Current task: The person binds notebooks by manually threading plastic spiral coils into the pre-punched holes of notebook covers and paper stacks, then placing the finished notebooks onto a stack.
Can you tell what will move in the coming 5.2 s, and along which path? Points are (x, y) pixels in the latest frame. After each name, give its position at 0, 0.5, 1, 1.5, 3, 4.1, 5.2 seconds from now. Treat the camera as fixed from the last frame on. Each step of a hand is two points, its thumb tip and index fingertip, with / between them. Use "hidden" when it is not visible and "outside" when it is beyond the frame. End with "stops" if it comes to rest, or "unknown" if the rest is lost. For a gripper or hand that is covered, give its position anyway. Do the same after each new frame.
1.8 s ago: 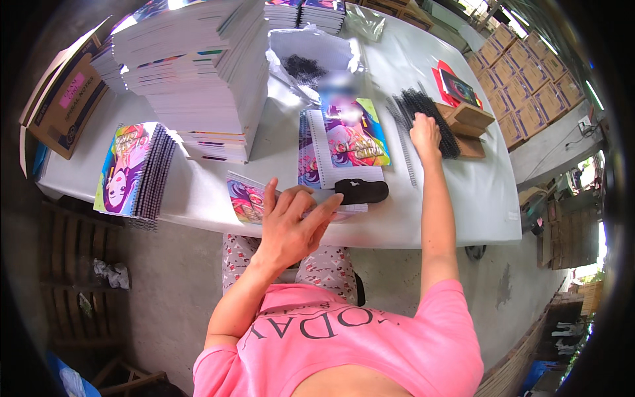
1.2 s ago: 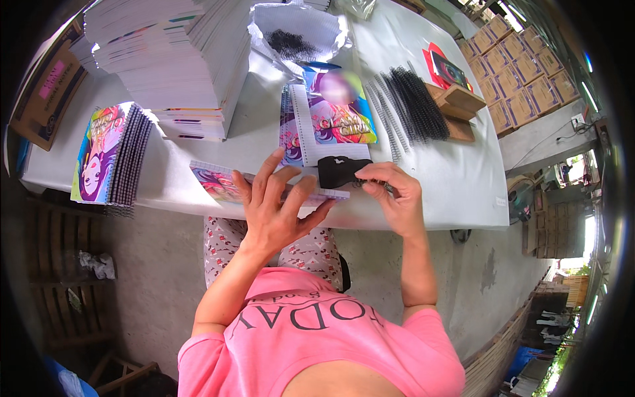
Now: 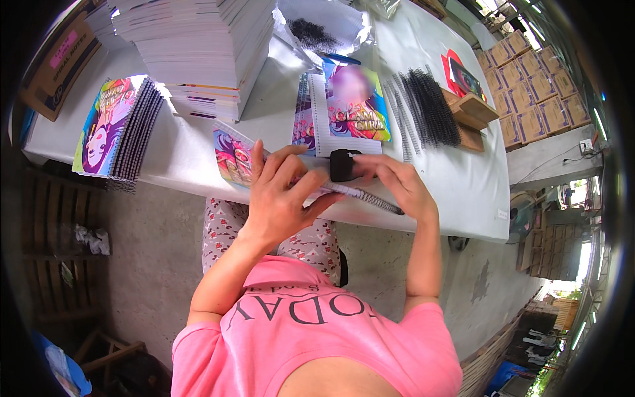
Glam Girl notebook: (273, 169) (272, 179) (270, 174) (258, 174) (303, 190) (304, 164) (160, 191)
black rubber pad: (347, 165) (367, 159) (372, 173) (386, 192) (318, 145) hidden hidden
black spiral coil: (365, 197) (362, 208) (360, 196) (361, 201) (319, 180) (254, 177) (138, 212)
left hand: (333, 195)/(321, 179) (338, 204)/(314, 189) (337, 200)/(310, 191) (336, 200)/(317, 150) (295, 184)/(239, 140) (240, 133)/(244, 124) (77, 227)/(79, 191)
right hand: (367, 190)/(358, 173) (377, 177)/(371, 156) (360, 176)/(354, 172) (352, 173)/(341, 168) (311, 164)/(289, 151) (329, 167)/(331, 146) (219, 163)/(204, 139)

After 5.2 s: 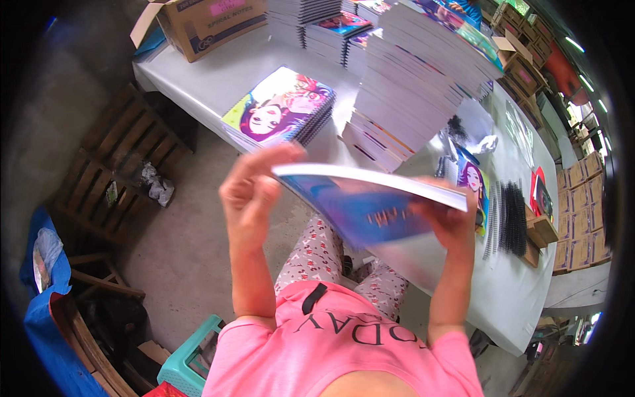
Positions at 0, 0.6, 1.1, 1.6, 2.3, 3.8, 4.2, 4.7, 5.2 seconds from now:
Glam Girl notebook: (372, 203) (274, 107) (271, 109) (277, 104) stops
Glam Girl notebook: (472, 187) (472, 187) (472, 187) (472, 187) (460, 189) (469, 217) (433, 233) (438, 230) (430, 227)
black spiral coil: (310, 203) (303, 136) (291, 135) (306, 120) stops
left hand: (264, 181)/(271, 150) (219, 112)/(224, 108) (218, 114)/(225, 108) (298, 190)/(306, 168) (430, 230)/(433, 193) (432, 216)/(429, 200) (410, 233)/(406, 206) (445, 250)/(450, 246) (445, 253)/(449, 251)
right hand: (411, 206)/(413, 184) (328, 103)/(308, 92) (322, 82)/(315, 84) (440, 183)/(438, 174) (460, 192)/(472, 195) (480, 251)/(494, 240) (432, 255)/(439, 242) (482, 231)/(489, 219) (508, 211)/(507, 213)

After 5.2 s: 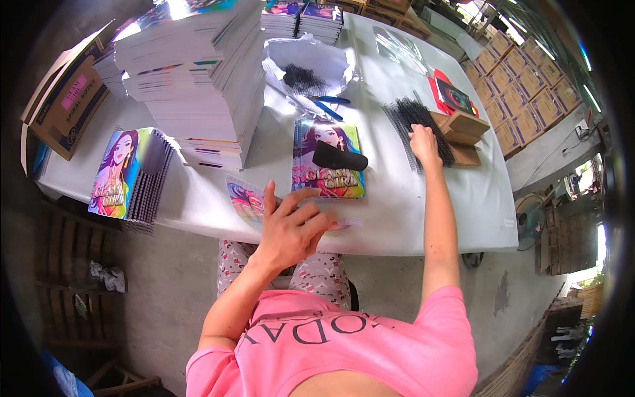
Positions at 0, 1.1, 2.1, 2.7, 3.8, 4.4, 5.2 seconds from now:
Glam Girl notebook: (283, 208) (291, 205) (280, 199) (270, 207) (273, 214) (302, 219) (309, 220)
black rubber pad: (339, 158) (339, 158) (339, 158) (369, 206) (358, 210) (366, 192) (293, 170)
black spiral coil: hidden (369, 211) (370, 208) (356, 229) (346, 227) (338, 208) (321, 207)
left hand: (329, 221)/(330, 218) (344, 216)/(334, 199) (330, 208)/(315, 195) (337, 228)/(307, 215) (308, 215)/(271, 180) (324, 216)/(282, 185) (305, 207)/(256, 176)
right hand: (412, 131)/(413, 133) (368, 206)/(360, 201) (359, 206)/(345, 191) (364, 200)/(350, 191) (339, 200)/(330, 187) (346, 199)/(338, 185) (316, 171)/(301, 156)

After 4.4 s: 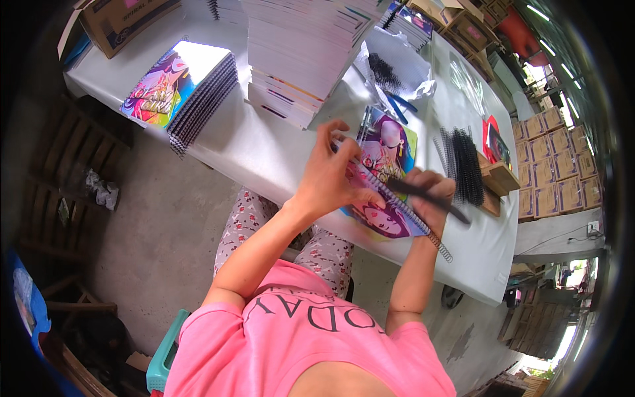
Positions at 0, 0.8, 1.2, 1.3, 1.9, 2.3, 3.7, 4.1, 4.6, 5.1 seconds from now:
Glam Girl notebook: (372, 198) (367, 203) (328, 221) (326, 204) (351, 187) (327, 184) (173, 176) (194, 77) (188, 84) (180, 85)
black rubber pad: (427, 197) (352, 150) (393, 146) stops
black spiral coil: (397, 201) (373, 195) (289, 226) (280, 201) (308, 171) (297, 175) (249, 143) (233, 94) (224, 108) (216, 106)
left hand: (379, 204)/(352, 159) (363, 189)/(327, 141) (282, 131)/(292, 129) (293, 97)/(310, 107) (298, 122)/(307, 117) (278, 125)/(281, 120) (61, 227)/(77, 205) (108, 108)/(115, 99) (134, 100)/(137, 95) (111, 108)/(134, 92)
right hand: (405, 196)/(405, 180) (375, 160)/(368, 140) (354, 196)/(344, 172) (356, 198)/(343, 177) (379, 187)/(380, 178) (372, 199)/(362, 171) (160, 105)/(175, 77) (219, 35)/(235, 24) (214, 48)/(230, 43) (215, 29)/(226, 40)

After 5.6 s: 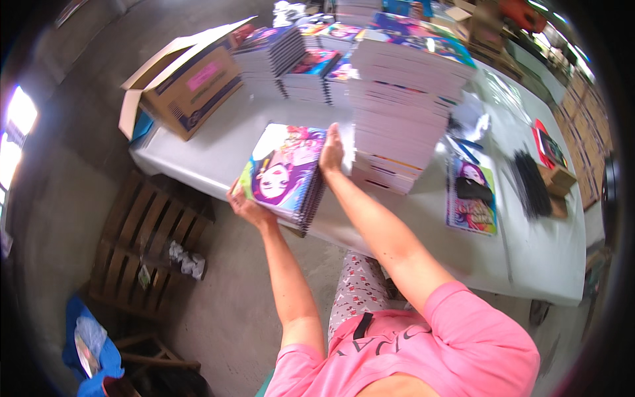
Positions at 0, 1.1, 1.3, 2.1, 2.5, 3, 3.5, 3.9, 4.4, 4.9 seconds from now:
Glam Girl notebook: (472, 196) (475, 193) (472, 196) (524, 169) (441, 221) (439, 227) (450, 234) (450, 229) stops
black rubber pad: (473, 190) (473, 190) (473, 190) (473, 190) (473, 190) (473, 190) (473, 190) (473, 190) (473, 190) (519, 169)
black spiral coil: (502, 238) hidden hidden hidden (512, 249) (477, 242) (487, 244) (491, 248) (496, 267) (498, 257)
left hand: (236, 187)/(238, 179) (466, 232)/(457, 197) (463, 232)/(460, 197) (478, 175)/(466, 156) (445, 217)/(462, 204) (458, 234)/(470, 217) (472, 244)/(476, 229) (473, 242)/(478, 222) (477, 250)/(476, 223) (481, 249)/(471, 230)
right hand: (334, 123)/(326, 130) (488, 184)/(493, 191) (487, 188)/(491, 192) (538, 170)/(544, 155) (522, 231)/(517, 215) (492, 247)/(485, 225) (501, 244)/(497, 233) (501, 244)/(497, 230) (506, 199)/(505, 187) (517, 185)/(513, 175)

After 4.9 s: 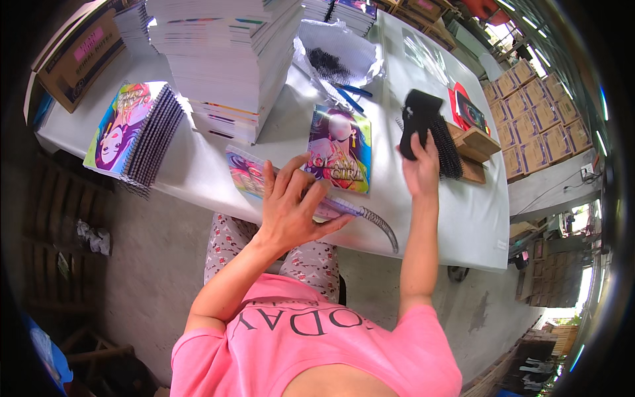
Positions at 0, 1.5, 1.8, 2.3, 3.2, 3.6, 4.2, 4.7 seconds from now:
Glam Girl notebook: (286, 186) (306, 196) (311, 199) (321, 203) (310, 211) (320, 190) (315, 195) (289, 204)
black rubber pad: (419, 123) (375, 218) (326, 176) (347, 165) (391, 163) stops
black spiral coil: (381, 222) (343, 209) (354, 209) (338, 199) (315, 233) (269, 191) (264, 202) (253, 203)
left hand: (348, 213)/(329, 188) (324, 206)/(290, 180) (324, 204)/(287, 174) (315, 194)/(275, 153) (263, 204)/(258, 153) (271, 148)/(280, 152) (237, 161)/(247, 178) (226, 161)/(239, 151)
right hand: (412, 140)/(409, 129) (349, 192)/(344, 177) (349, 190)/(341, 181) (338, 182)/(329, 168) (340, 205)/(329, 183) (348, 196)/(351, 175) (346, 201)/(350, 187) (347, 221)/(332, 200)

